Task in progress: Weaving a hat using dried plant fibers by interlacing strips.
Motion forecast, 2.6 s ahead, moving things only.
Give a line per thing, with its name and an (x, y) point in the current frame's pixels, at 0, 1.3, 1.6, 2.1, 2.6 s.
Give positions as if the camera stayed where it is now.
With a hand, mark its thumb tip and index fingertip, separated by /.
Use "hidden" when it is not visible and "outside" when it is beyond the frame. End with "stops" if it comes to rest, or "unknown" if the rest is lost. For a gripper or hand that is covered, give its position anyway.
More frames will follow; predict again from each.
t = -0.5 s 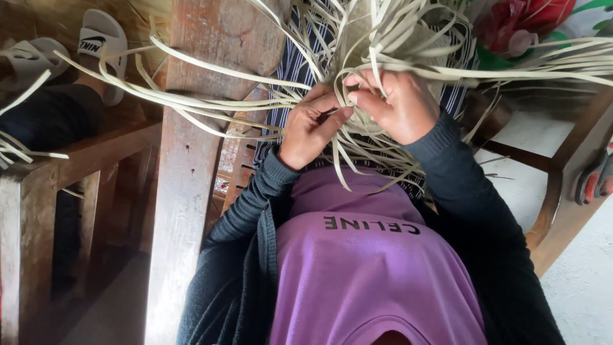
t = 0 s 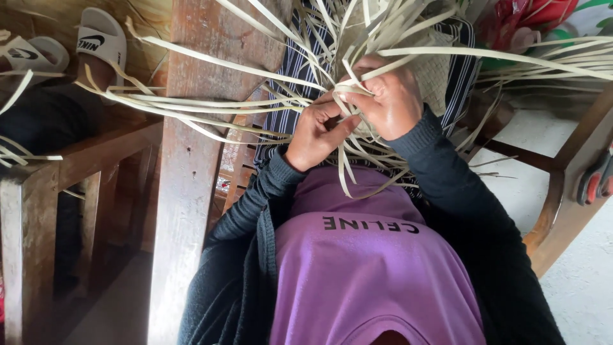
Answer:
partly woven straw hat with loose strips: (378, 67) (384, 79) (383, 73) (385, 65) (390, 63)
left hand: (357, 118)/(364, 111) (354, 112)/(357, 116) (355, 109)/(357, 110) (365, 113)/(365, 113) (368, 105)/(358, 110)
right hand: (344, 90)/(346, 87) (366, 125)/(371, 116) (363, 127)/(360, 114) (391, 127)/(398, 99) (356, 90)/(356, 94)

